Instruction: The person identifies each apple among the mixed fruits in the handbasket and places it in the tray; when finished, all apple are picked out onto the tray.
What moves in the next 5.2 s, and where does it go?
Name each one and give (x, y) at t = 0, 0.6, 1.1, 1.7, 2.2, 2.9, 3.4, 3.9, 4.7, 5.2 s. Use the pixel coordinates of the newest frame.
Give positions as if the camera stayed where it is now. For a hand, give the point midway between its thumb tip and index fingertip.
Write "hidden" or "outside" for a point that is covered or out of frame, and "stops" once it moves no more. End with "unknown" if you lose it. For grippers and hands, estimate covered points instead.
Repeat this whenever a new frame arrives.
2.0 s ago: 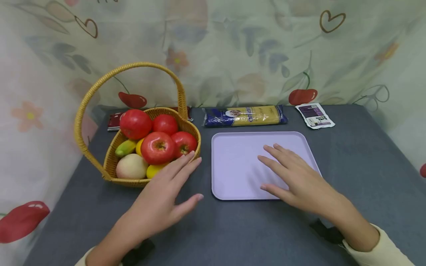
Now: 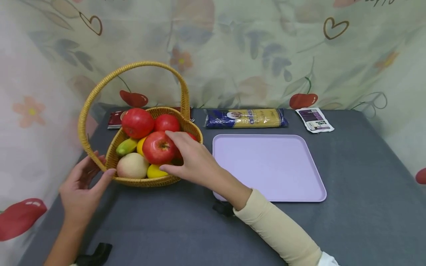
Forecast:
red apple: (159, 148) (158, 147) (158, 147) (160, 148) (169, 141) (187, 130) (204, 125) (225, 131) (225, 137) (227, 138)
right hand: (165, 150) (160, 147) (161, 147) (161, 148) (168, 141) (186, 129) (202, 124) (221, 129) (223, 137) (221, 128)

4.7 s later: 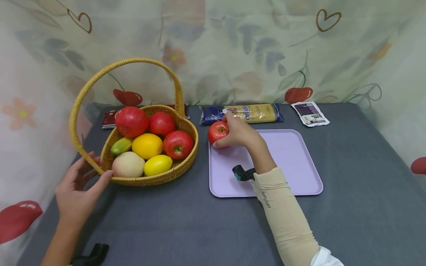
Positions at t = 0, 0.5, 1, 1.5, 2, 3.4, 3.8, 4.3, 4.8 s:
red apple: (178, 144) (178, 144) (178, 144) (178, 144) (170, 148) (158, 147) (158, 149) (163, 144) (168, 138)
right hand: (218, 134) (216, 125) (182, 135) (173, 142) (166, 144) (165, 147) (164, 148) (169, 144) (176, 137)

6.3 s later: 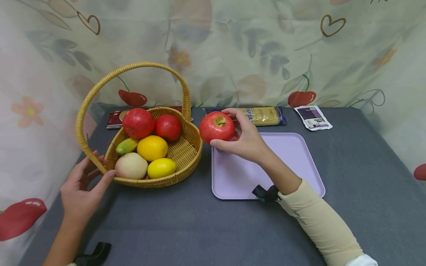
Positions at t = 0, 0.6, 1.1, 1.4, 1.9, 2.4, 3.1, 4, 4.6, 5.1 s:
red apple: (217, 128) (234, 124) (248, 121) (254, 123) (254, 135) stops
right hand: (217, 127) (234, 122) (246, 118) (251, 120) (251, 131) (250, 133) (248, 133) (249, 127) (183, 139) (166, 132)

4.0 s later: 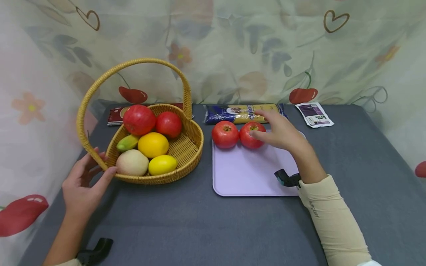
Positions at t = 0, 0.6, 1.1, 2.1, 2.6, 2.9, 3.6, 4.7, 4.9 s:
red apple: (168, 124) (168, 124) (168, 124) (166, 126) (167, 122) (166, 120) (152, 132) (172, 124) (180, 125)
right hand: (250, 124) (184, 137) (167, 130) (166, 129) (165, 124) (164, 120) (158, 131) (175, 123) (183, 124)

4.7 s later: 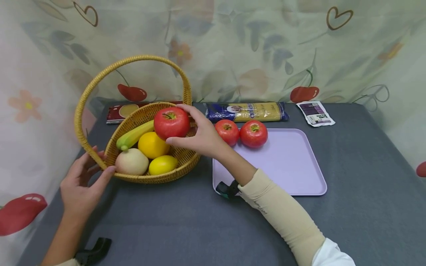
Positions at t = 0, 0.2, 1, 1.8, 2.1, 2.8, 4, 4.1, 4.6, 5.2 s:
red apple: (172, 123) (180, 124) (225, 119) (275, 108) (283, 110) (285, 117) (281, 131) stops
right hand: (175, 122) (183, 123) (228, 118) (275, 106) (284, 109) (286, 115) (281, 129) stops

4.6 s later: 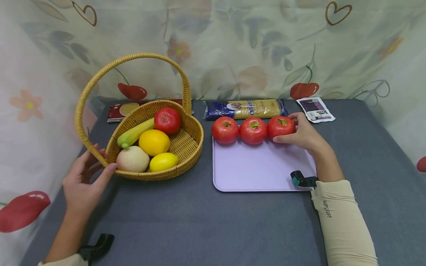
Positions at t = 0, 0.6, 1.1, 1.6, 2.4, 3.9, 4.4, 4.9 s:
red apple: (167, 120) (167, 120) (167, 120) (167, 120) (167, 120) (154, 119) (160, 132) (167, 142)
right hand: (279, 127) (280, 126) (270, 114) (195, 126) (163, 123) (155, 121) (159, 133) (169, 142)

